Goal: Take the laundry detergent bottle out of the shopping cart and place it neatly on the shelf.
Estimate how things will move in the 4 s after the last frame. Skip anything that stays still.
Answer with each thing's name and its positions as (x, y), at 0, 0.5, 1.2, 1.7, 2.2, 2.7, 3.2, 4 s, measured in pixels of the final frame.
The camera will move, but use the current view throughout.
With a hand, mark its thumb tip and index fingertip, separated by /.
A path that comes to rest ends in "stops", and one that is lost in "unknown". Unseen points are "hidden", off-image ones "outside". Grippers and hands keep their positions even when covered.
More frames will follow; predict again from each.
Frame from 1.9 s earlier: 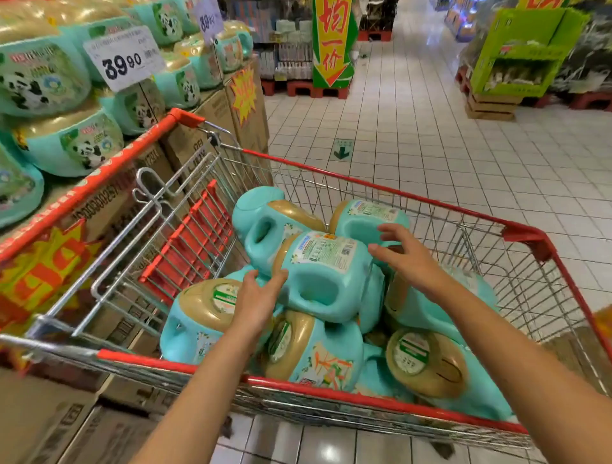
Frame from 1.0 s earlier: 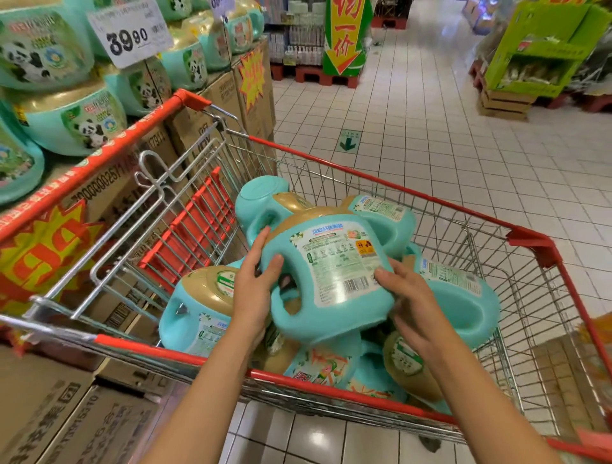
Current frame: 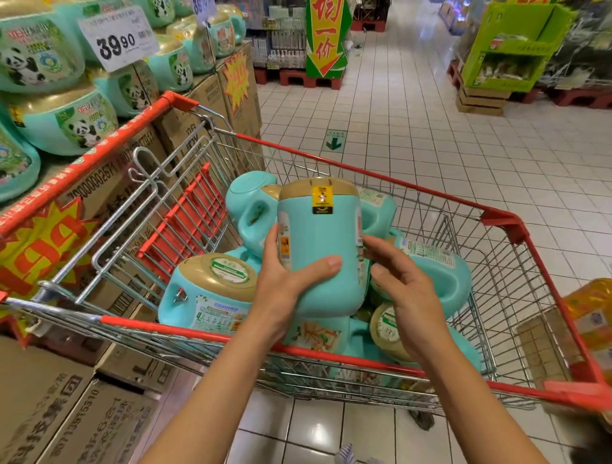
teal detergent bottle with gold cap: (320, 247) (311, 236) outside hidden outside outside outside outside
left hand: (336, 272)/(299, 221) (270, 262)/(272, 229) outside unknown
right hand: (365, 266)/(365, 235) (337, 261)/(362, 211) outside unknown

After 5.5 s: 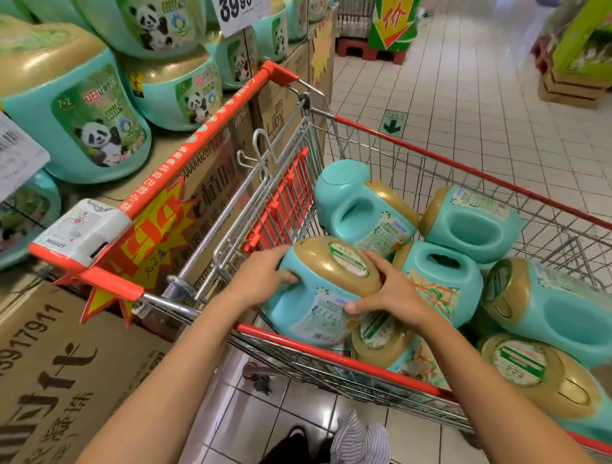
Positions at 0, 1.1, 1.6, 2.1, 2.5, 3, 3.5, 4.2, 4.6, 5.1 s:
teal detergent bottle with gold cap: (323, 292) (404, 218) (366, 221) (369, 228) (250, 263) outside hidden outside outside hidden
left hand: (293, 278)/(301, 250) (412, 252)/(342, 184) (315, 243)/(343, 198) (292, 203)/(306, 194) (187, 271)/(171, 236) unknown
right hand: (345, 312)/(352, 253) (414, 240)/(435, 199) (419, 213)/(428, 194) (432, 204)/(419, 224) (299, 211)/(301, 230) outside unknown

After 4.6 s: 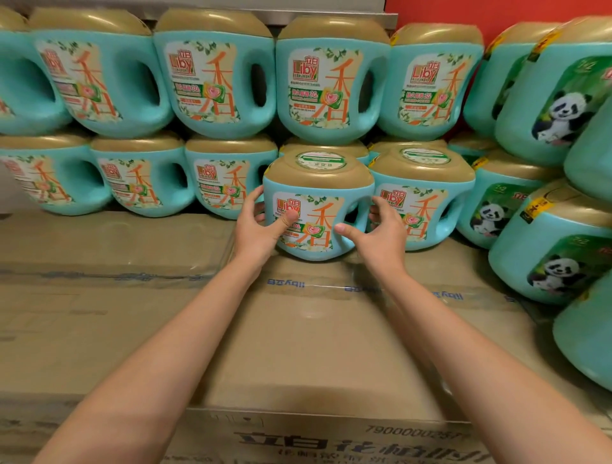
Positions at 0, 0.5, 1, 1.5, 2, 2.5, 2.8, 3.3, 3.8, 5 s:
left hand: (297, 211)/(264, 186) (280, 231)/(273, 217) (363, 354)/(383, 371) outside unknown
right hand: (335, 223)/(369, 196) (371, 248)/(372, 244) outside unknown

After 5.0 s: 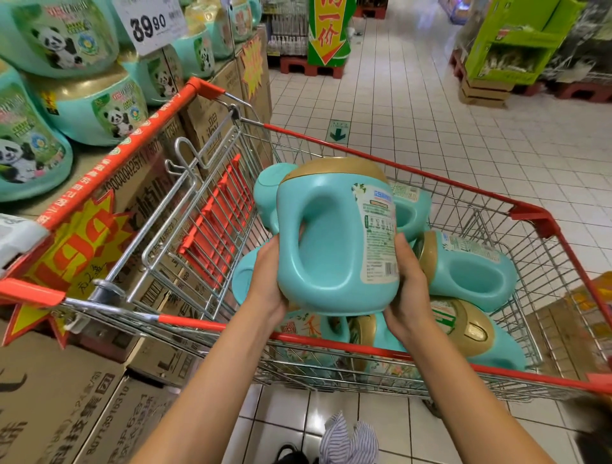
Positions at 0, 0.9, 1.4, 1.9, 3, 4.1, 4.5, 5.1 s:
teal detergent bottle with gold cap: (337, 237) (281, 236) (78, 383) hidden hidden hidden hidden hidden
left hand: (301, 224)/(312, 230) (249, 250)/(220, 216) (90, 451)/(51, 345) unknown
right hand: (393, 239)/(371, 227) (307, 247)/(338, 217) (177, 317)/(168, 301) outside unknown

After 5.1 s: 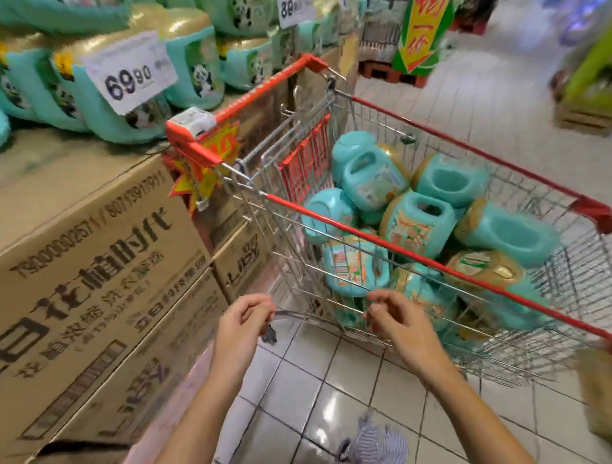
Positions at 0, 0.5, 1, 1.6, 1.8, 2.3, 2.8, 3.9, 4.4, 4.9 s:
teal detergent bottle with gold cap: (451, 180) (451, 180) (451, 180) (457, 166) (466, 150) (477, 139) (459, 109) (385, 121) (208, 205) outside
left hand: (272, 300)/(280, 297) (384, 177)/(390, 175) (437, 144)/(425, 142) (454, 148)/(440, 148) (461, 133)/(448, 127) (467, 117)/(451, 94) (475, 112)/(428, 101) (362, 115)/(329, 110) (153, 223)/(93, 225) unknown
right hand: (379, 302)/(370, 297) (479, 203)/(475, 196) (480, 168)/(492, 173) (480, 156)/(484, 167) (498, 152)/(491, 164) (493, 153)/(498, 161) (488, 139)/(489, 125) (416, 111)/(410, 127) (226, 162)/(230, 179) outside

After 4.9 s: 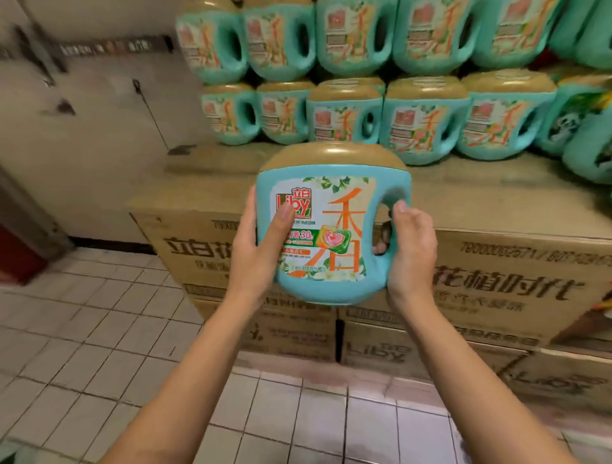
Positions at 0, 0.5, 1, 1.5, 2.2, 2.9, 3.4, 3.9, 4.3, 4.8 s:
teal detergent bottle with gold cap: (333, 223) (260, 148) (260, 129) (264, 119) (263, 115) hidden hidden hidden hidden hidden
left hand: (288, 208)/(280, 182) (230, 140)/(226, 127) (251, 142)/(230, 118) (263, 136)/(236, 110) (245, 144)/(241, 132) (375, 305)/(386, 306) outside outside unknown
right hand: (396, 205)/(391, 218) (277, 142)/(295, 138) (261, 153)/(291, 129) (270, 140)/(303, 123) (290, 144)/(293, 139) outside unknown

